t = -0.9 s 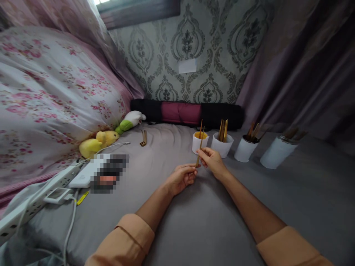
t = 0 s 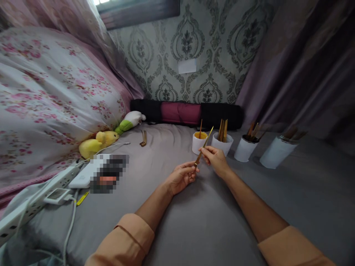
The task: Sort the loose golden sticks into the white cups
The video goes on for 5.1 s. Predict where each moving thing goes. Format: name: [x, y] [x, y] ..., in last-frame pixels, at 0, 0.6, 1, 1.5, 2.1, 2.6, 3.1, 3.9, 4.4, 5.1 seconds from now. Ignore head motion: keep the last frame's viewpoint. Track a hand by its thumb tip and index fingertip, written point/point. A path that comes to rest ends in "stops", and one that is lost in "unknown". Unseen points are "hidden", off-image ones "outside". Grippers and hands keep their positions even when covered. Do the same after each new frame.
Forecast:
golden stick: [204, 146] [209, 151] [211, 152] [207, 151] [206, 146] hidden hidden [206, 126] [204, 129] [203, 131]
left hand: [197, 169]/[199, 163] [199, 172]/[202, 168] [198, 172]/[200, 168] [195, 168]/[195, 165] [189, 162]/[191, 163] [187, 161]/[189, 161] stops
right hand: [202, 148]/[199, 151] [217, 138]/[212, 141] [228, 133]/[223, 136] [225, 134]/[223, 137] [225, 126]/[223, 131] unknown

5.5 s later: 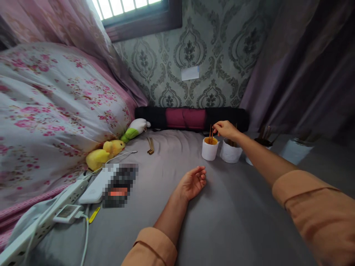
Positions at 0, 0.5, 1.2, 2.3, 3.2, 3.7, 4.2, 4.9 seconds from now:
left hand: [201, 167]/[204, 168] [201, 168]/[204, 168] [201, 168]/[204, 168] [200, 167]/[204, 168] [200, 167]/[202, 168] [199, 167]/[201, 167] [199, 167]/[201, 167] [188, 157]/[189, 157]
right hand: [214, 126]/[212, 129] [213, 128]/[211, 130] [215, 128]/[212, 131] [227, 127]/[225, 132] [212, 150]/[211, 158] [208, 157]/[206, 164] [208, 159]/[206, 165] [208, 160]/[205, 166]

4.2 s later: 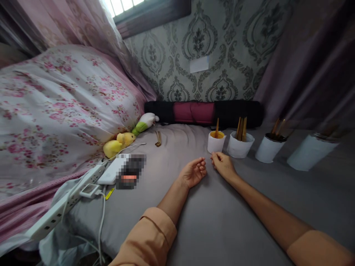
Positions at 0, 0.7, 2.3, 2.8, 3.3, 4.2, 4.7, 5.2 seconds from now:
left hand: [202, 159]/[204, 159] [193, 150]/[193, 150] [156, 142]/[155, 141] [158, 142]/[158, 141] [159, 144]/[158, 143] [158, 143]/[157, 141] [159, 137]/[158, 136] unknown

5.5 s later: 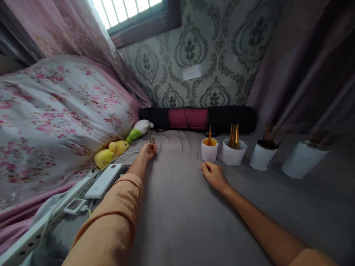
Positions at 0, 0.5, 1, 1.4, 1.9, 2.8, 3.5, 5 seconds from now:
golden stick: [150, 139] [155, 144] [166, 147] [176, 152] [183, 154] [187, 149] [199, 149] [209, 158]
left hand: [154, 146]/[155, 144] [162, 145]/[162, 145] [174, 148]/[173, 149] [185, 155]/[186, 156] [193, 162]/[196, 167] [197, 169]/[199, 165] [200, 173]/[203, 171] [201, 176]/[203, 175]
right hand: [203, 164]/[202, 171] [202, 164]/[201, 171] [203, 164]/[201, 171] [203, 164]/[202, 170] [202, 163]/[201, 169] [204, 163]/[201, 167] [208, 159]/[204, 162] [209, 160]/[205, 161]

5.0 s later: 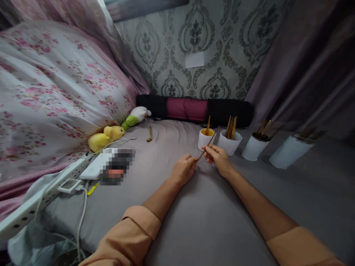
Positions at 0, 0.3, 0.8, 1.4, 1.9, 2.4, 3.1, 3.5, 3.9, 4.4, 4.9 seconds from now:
golden stick: [206, 146] [206, 146] [209, 144] [210, 145] [211, 145] [212, 145] [211, 151] [213, 151] [215, 149] [215, 148] [214, 147]
left hand: [197, 162]/[199, 162] [197, 162]/[200, 162] [197, 163]/[201, 160] [199, 166]/[202, 158] [201, 166]/[204, 160] [203, 168]/[205, 160] [203, 169]/[205, 162] [203, 170]/[205, 163] [202, 168]/[204, 163] stops
right hand: [207, 148]/[202, 149] [205, 148]/[202, 149] [206, 148]/[203, 148] [208, 148]/[205, 149] [210, 148]/[206, 150] [210, 149]/[206, 149] [218, 140]/[214, 141] [221, 136]/[217, 138] [231, 130]/[226, 133] [230, 132]/[226, 135] [227, 128]/[225, 133]

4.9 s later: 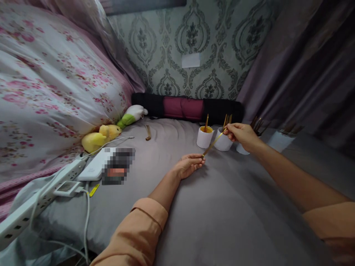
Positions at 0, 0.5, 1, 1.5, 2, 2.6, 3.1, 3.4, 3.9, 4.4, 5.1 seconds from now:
golden stick: [215, 142] [214, 136] [224, 123] [223, 116] [221, 116] [215, 120] [213, 123] [212, 124] [211, 125] stops
left hand: [203, 161]/[203, 156] [196, 154]/[198, 152] [194, 153]/[196, 152] stops
right hand: [226, 124]/[225, 129] [227, 118]/[227, 123] [242, 104]/[239, 108] [241, 96]/[237, 101] [232, 97]/[229, 102] [220, 106]/[218, 109] [215, 110]/[214, 114] [214, 112]/[212, 115] [212, 115]/[211, 117] [212, 116]/[210, 118] [211, 118]/[208, 120]

